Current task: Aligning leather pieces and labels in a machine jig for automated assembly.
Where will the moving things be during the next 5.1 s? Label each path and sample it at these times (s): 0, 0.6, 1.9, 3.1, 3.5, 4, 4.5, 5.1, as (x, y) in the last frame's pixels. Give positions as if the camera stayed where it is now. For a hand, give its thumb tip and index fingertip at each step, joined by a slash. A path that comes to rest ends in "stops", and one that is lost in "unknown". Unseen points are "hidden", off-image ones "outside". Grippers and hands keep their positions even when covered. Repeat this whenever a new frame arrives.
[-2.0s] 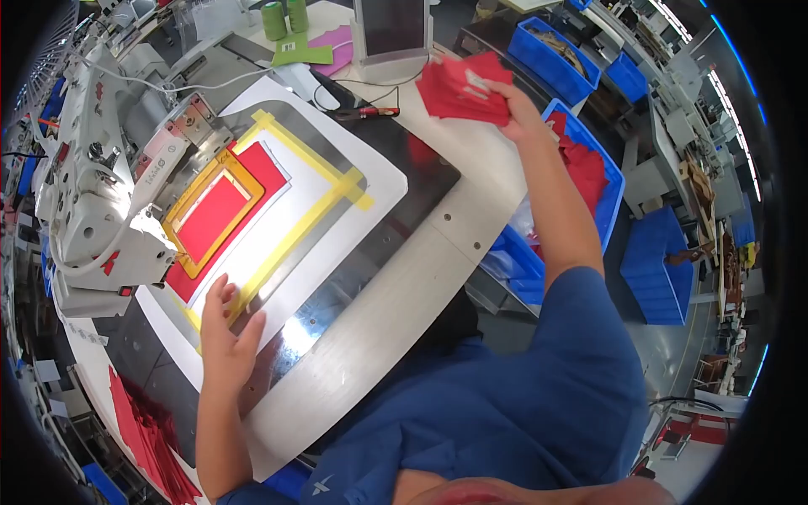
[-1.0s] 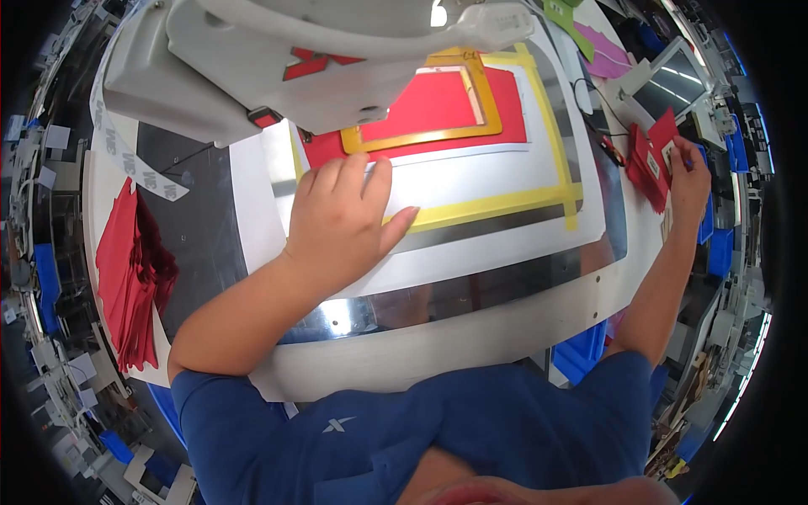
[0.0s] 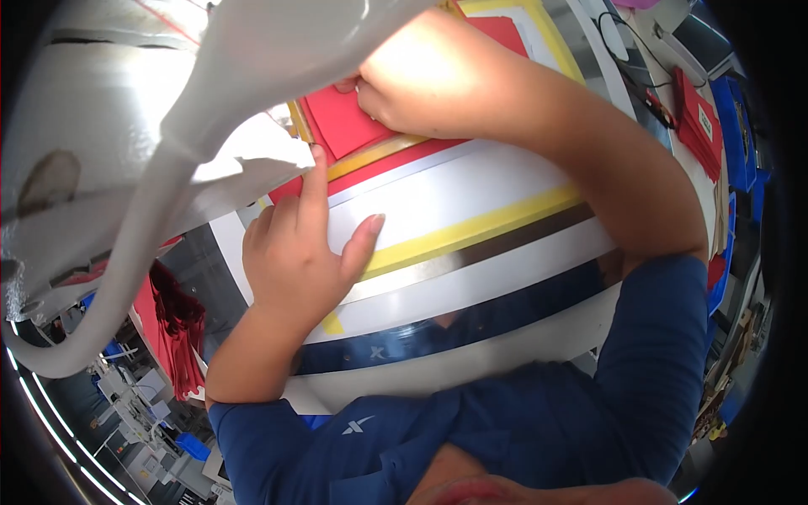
red patch with white label: (356, 116) (344, 128) (352, 133) (341, 132) (342, 129) (345, 128) (349, 123) (373, 127)
left hand: (373, 221)/(322, 161) (367, 227)/(330, 174) (367, 219)/(320, 159) (363, 221)/(317, 155) (367, 218)/(322, 156) (370, 224)/(321, 155) (368, 224)/(320, 154) (462, 251)/(432, 164)
right hand: (374, 83)/(371, 80) (374, 98)/(365, 96) (350, 118)/(330, 101) (343, 93)/(340, 89) (349, 91)/(349, 86) (352, 90)/(338, 91) (344, 89)/(314, 97) (370, 78)/(325, 80)

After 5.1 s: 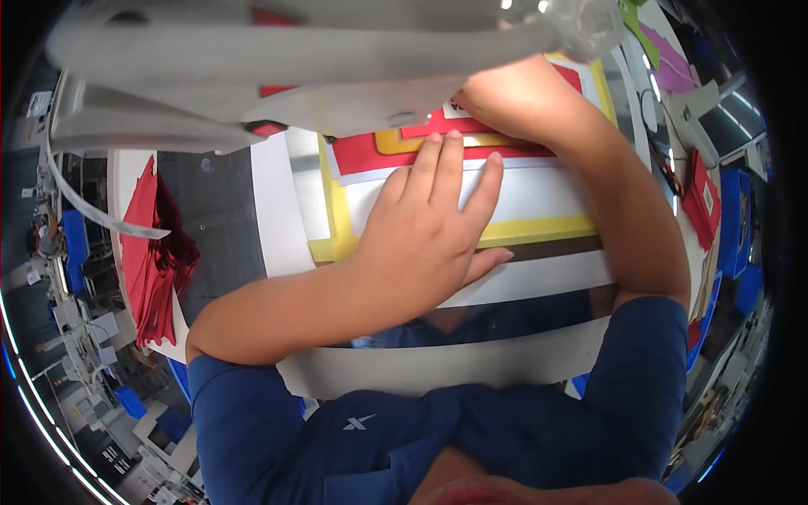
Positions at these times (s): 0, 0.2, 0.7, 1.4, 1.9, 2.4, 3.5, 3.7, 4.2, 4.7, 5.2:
red patch with white label: (447, 119) (464, 124) (461, 117) (426, 111) (445, 113) (460, 118) (472, 119) (459, 125) (448, 156) (439, 165) (456, 155)
left hand: (492, 251)/(492, 164) (491, 244)/(486, 154) (484, 250)/(491, 154) (458, 262)/(471, 159) (479, 250)/(480, 156) (487, 256)/(482, 159) (493, 255)/(482, 158) (488, 275)/(482, 181) (474, 316)/(485, 227) (464, 319)/(494, 234) (458, 313)/(484, 219)
right hand: (455, 78)/(412, 66) (461, 87)/(440, 79) (463, 89)/(425, 78) (435, 89)/(422, 86) (455, 89)/(417, 79) (463, 82)/(450, 81) (467, 80)/(460, 64) (469, 94)/(457, 84) (453, 134)/(420, 117) (441, 154)/(411, 133) (518, 147)/(506, 127)

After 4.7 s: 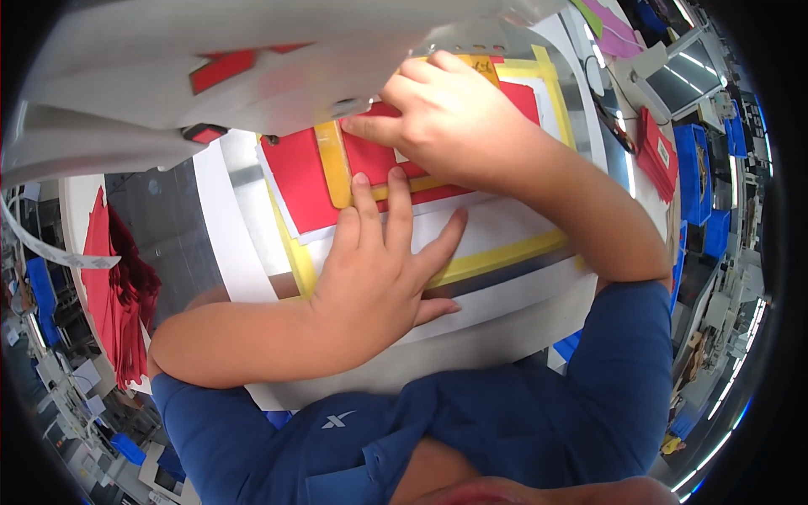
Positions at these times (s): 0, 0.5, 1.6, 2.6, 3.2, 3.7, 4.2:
red patch with white label: (395, 153) (412, 140) (407, 142) (388, 145) (386, 146) (362, 149) (367, 145)
left hand: (442, 303)/(459, 214) (436, 297)/(447, 200) (415, 237)/(405, 145) (406, 242)/(392, 147) (400, 240)/(397, 146) (382, 235)/(377, 138) (394, 206)/(392, 116)
right hand: (396, 141)/(363, 124) (472, 126)/(459, 107) (479, 154)/(467, 112) (472, 152)/(456, 108) (467, 156)/(452, 122) (448, 164)/(430, 121) (435, 176)/(419, 131)

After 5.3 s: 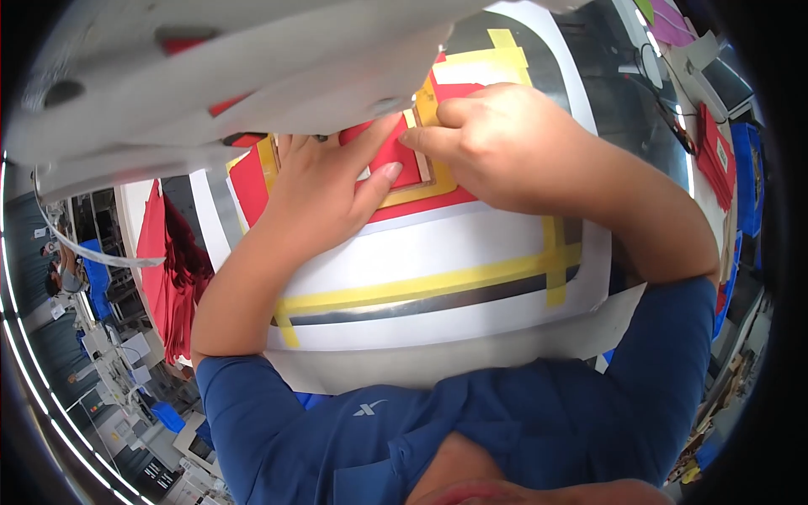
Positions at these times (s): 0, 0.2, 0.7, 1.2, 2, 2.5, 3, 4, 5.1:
red patch with white label: (372, 151) (370, 153) (371, 155) (389, 156) (374, 153) (364, 130) (362, 126) (358, 117) (283, 166)
red notched leather panel: (385, 170) (385, 170) (385, 170) (385, 170) (385, 170) (385, 170) (385, 170) (350, 130) (275, 198)
left hand: (382, 169)/(393, 117) (381, 169)/(389, 117) (384, 173)/(397, 118) (368, 180)/(378, 135) (359, 175)/(369, 128) (338, 133)/(346, 105) (324, 114)/(337, 79) (247, 130)/(241, 123) (218, 236)/(209, 232)
right hand: (459, 157)/(449, 144) (463, 172)/(444, 162) (470, 216)/(458, 204) (464, 217)/(461, 203) (452, 212)/(443, 194) (431, 181)/(423, 161) (428, 181)/(408, 144) (494, 176)/(486, 170) (593, 120)/(597, 111)

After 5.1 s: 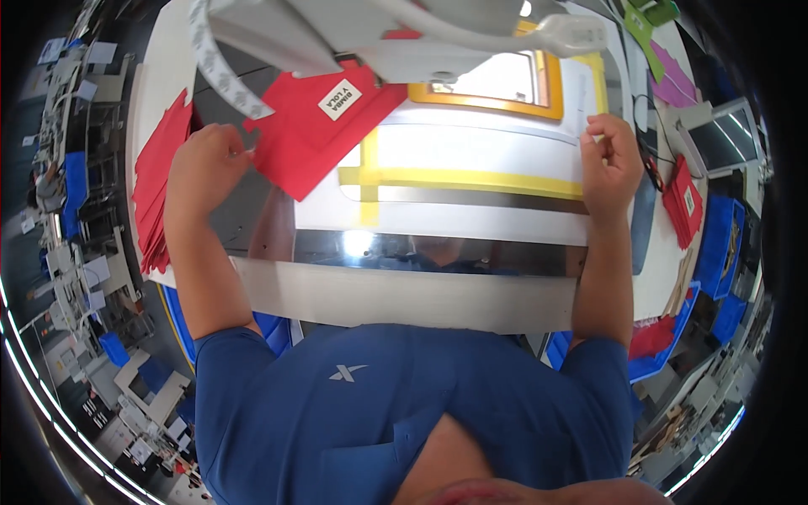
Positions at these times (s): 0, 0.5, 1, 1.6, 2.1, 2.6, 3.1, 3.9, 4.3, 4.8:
red patch with white label: (338, 100) (346, 84) (319, 80) (160, 338) hidden hidden hidden hidden hidden hidden
red notched leather panel: (322, 124) (312, 103) (300, 100) (160, 337) (231, 324) hidden hidden hidden hidden hidden
white backing sheet: hidden hidden hidden hidden hidden hidden (629, 103) (481, 166) (461, 139) (479, 121)
left hand: (249, 147)/(239, 143) (354, 116)/(353, 103) (344, 118)/(342, 111) (165, 337)/(160, 329) (192, 309)/(192, 308) (364, 167)/(366, 144) (470, 178)/(479, 154) (468, 215)/(468, 181) (423, 199)/(416, 141) (468, 217)/(490, 144)

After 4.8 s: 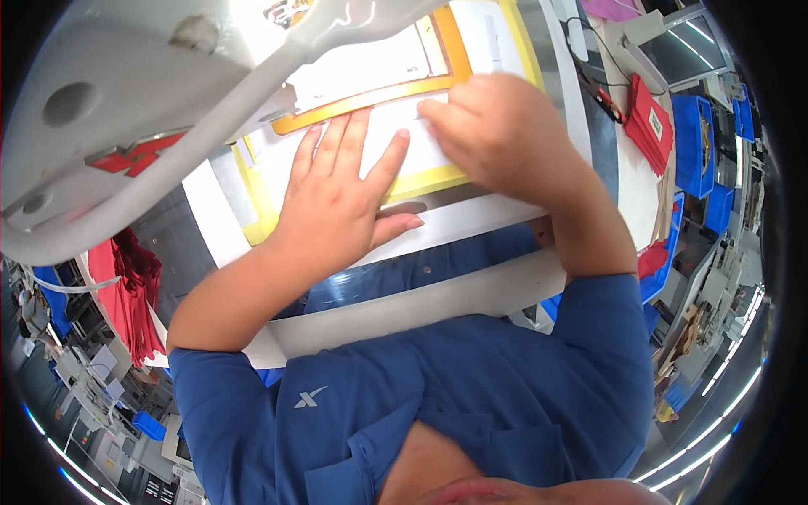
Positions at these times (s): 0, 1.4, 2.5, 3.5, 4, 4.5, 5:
white backing sheet: (385, 114) (383, 107) (384, 78) (384, 78) (384, 78) (384, 78) hidden
red notched leather panel: hidden hidden (112, 271) (179, 170) (206, 159) (222, 144) (366, 70)
left hand: (406, 222)/(404, 138) (428, 209)/(418, 122) (115, 272)/(105, 259) (286, 213)/(238, 167) (266, 220)/(230, 175) (249, 213)/(206, 171) (312, 193)/(274, 136)
right hand: (447, 131)/(441, 118) (429, 97)/(422, 76) (446, 155)/(429, 132) (310, 216)/(303, 186) (319, 204)/(321, 154) (341, 188)/(345, 156) (492, 126)/(495, 107)

